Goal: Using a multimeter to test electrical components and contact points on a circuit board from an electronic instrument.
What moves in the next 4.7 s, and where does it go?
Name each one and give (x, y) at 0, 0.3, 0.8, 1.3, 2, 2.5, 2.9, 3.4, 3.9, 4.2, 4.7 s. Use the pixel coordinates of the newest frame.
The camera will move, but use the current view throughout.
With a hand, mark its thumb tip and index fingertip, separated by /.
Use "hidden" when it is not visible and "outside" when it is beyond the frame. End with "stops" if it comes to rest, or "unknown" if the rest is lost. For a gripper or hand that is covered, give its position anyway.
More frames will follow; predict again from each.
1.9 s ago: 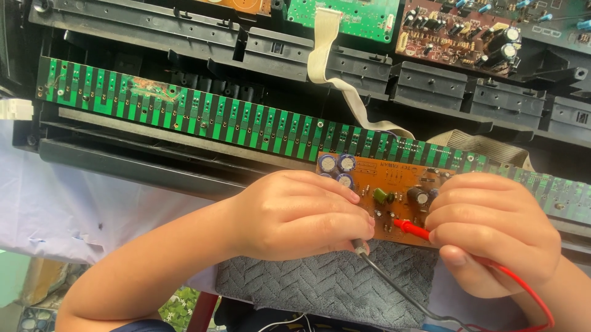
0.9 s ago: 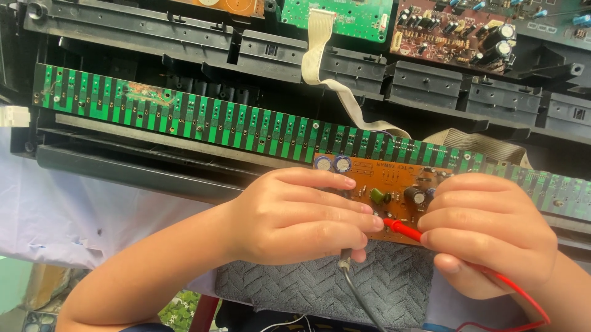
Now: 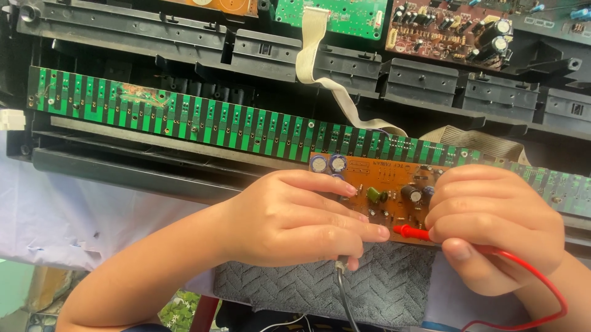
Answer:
red multimeter probe: (421, 234) (411, 231) (411, 229) (412, 232) (415, 224) (416, 226) (419, 223) (427, 219) (431, 215) (436, 212) (443, 210)
black multimeter probe: (342, 260) (341, 250) (339, 243) (341, 241) (342, 242) (343, 253) (343, 262) (341, 251) stops
left hand: (347, 241)/(365, 246) (344, 239)/(375, 232) (347, 232)/(365, 231) (346, 225)/(370, 228) (351, 225)/(373, 225) (349, 221)/(351, 230) (359, 247)/(358, 244) (359, 240)/(360, 235) (362, 241)/(361, 234) (361, 238)/(359, 235) (366, 244)/(359, 231)
right hand: (451, 244)/(434, 236) (433, 237)/(422, 233) (435, 232)/(421, 228) (432, 233)/(423, 230) (445, 223)/(428, 223) (439, 229)/(429, 226) (435, 222)/(427, 220) (451, 214)/(438, 216) (450, 209)/(442, 212) (462, 194)/(456, 211) (469, 186)/(462, 209)

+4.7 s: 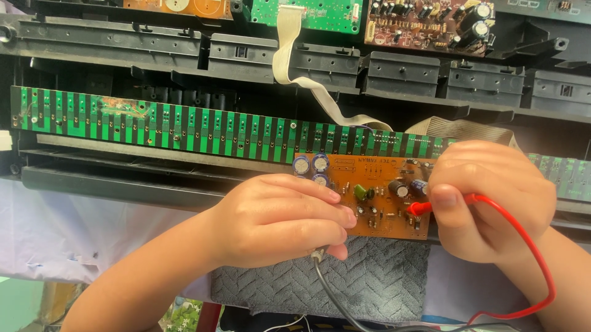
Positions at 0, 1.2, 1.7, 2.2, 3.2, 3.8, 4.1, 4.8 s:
red multimeter probe: (424, 207) (425, 214) (454, 200) (420, 217) (419, 211) (416, 214) (427, 206) (430, 204)
right hand: (445, 183)/(444, 205) (433, 182)/(437, 209) (431, 186)/(436, 203) (424, 188)/(429, 205) (436, 193)/(433, 208) (433, 196)/(432, 209) (446, 191)/(447, 206) (448, 189)/(450, 206)

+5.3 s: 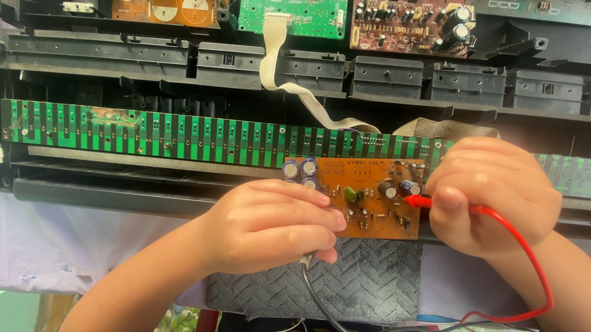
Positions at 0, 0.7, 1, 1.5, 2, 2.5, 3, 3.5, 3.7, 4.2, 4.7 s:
red multimeter probe: (424, 201) (424, 202) (423, 202) (428, 204) (428, 210) (399, 217) (394, 216) (395, 216) (400, 214) stops
black multimeter probe: (307, 258) (306, 259) (307, 260) (308, 259) (307, 258) (294, 268) (302, 262) (302, 272) (300, 273) (299, 259) (300, 260)
left hand: (336, 252)/(327, 239) (336, 250)/(328, 241) (336, 252)/(327, 239) (339, 255)/(330, 240) (333, 246)/(328, 241) (330, 251)/(319, 243) (338, 239)/(322, 233) (337, 247)/(322, 244) (338, 245)/(323, 243) (333, 234)/(322, 232) (329, 237)/(321, 235)
right hand: (447, 188)/(447, 202) (450, 195)/(444, 202) (441, 190)/(442, 203) (452, 192)/(452, 205) (464, 210)/(446, 208) (412, 251)/(422, 231) (409, 250)/(416, 229) (407, 255)/(416, 229) (417, 249)/(423, 228) (415, 246)/(417, 225) (416, 245)/(418, 224)

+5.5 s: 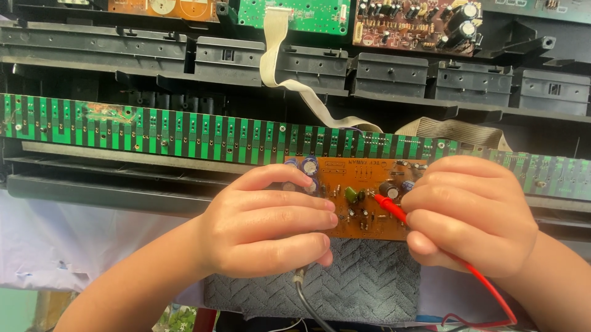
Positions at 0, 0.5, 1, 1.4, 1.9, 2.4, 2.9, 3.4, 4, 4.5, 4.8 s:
black multimeter probe: (300, 272) (305, 264) (308, 262) (305, 261) (305, 252) (304, 247) (300, 243) (298, 246) (301, 248) (319, 285) (308, 271)
left hand: (337, 255)/(317, 246) (337, 237)/(327, 234) (334, 234)/(326, 236) (332, 233)/(327, 236) (328, 232)/(328, 227) (330, 233)/(325, 226) (333, 230)/(321, 221) (331, 234)/(318, 228) (309, 222)/(317, 229) (336, 255)/(325, 254) (335, 242)/(327, 241)
right hand: (417, 245)/(417, 222) (423, 241)/(422, 224) (413, 239)/(414, 217) (416, 234)/(419, 220) (417, 234)/(417, 219) (427, 233)/(426, 221) (419, 234)/(420, 218) (419, 229)/(420, 217) (418, 231)/(419, 214) (418, 236)/(418, 217) (416, 236)/(417, 217)

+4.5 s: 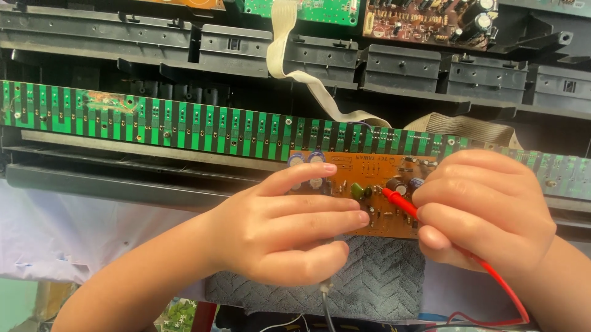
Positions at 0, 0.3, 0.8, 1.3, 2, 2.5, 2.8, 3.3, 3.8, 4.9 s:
red multimeter probe: (410, 209) (409, 208) (406, 210) (409, 213) (411, 216) (415, 226) (372, 238) (345, 225) (345, 222) (362, 227)
black multimeter probe: (325, 284) (314, 269) (331, 255) (369, 236) (366, 244) (338, 256) (335, 277) (303, 264) (294, 264) (302, 251)
left hand: (343, 253)/(331, 252) (341, 241)/(334, 239) (341, 229)/(350, 233) (359, 218)/(378, 217) (361, 222)/(377, 222) (347, 235)/(349, 238) (330, 250)/(345, 257) (301, 234)/(317, 246) (296, 238)/(316, 250) (305, 234)/(320, 247)
right hand: (429, 237)/(427, 217) (427, 237)/(426, 217) (421, 243)/(424, 220) (424, 246)/(426, 222) (430, 244)/(429, 220) (444, 266)/(435, 234) (403, 293)/(388, 244) (378, 272)/(358, 229) (379, 266)/(357, 226) (397, 251)/(378, 228)

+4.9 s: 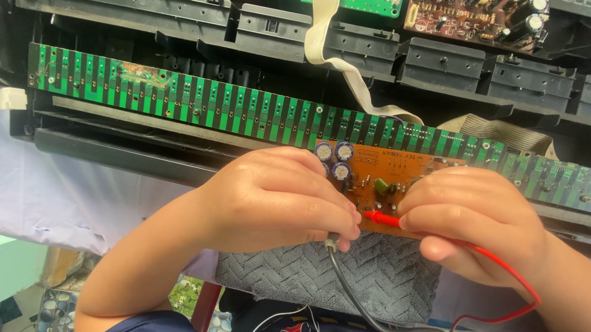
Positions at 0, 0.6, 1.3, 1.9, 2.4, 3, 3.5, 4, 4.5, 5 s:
red multimeter probe: (392, 221) (398, 224) (379, 251) (373, 258) (371, 248) (374, 258) (389, 244) (388, 248) (401, 241) (402, 237)
black multimeter probe: (332, 238) (334, 240) (333, 255) stops
left hand: (337, 221)/(350, 236) (332, 224)/(351, 235) (329, 227)/(344, 246) (330, 227)/(342, 246) (329, 227)/(347, 243) (328, 229)/(345, 247) (331, 222)/(345, 245) stops
right hand: (430, 248)/(406, 224) (443, 267)/(411, 230) (382, 266)/(398, 262) (375, 274)/(397, 277) (371, 317)/(382, 268) (377, 267)/(392, 273) (422, 316)/(408, 260) (430, 318)/(408, 262) (447, 297)/(425, 250) (445, 288)/(425, 245)

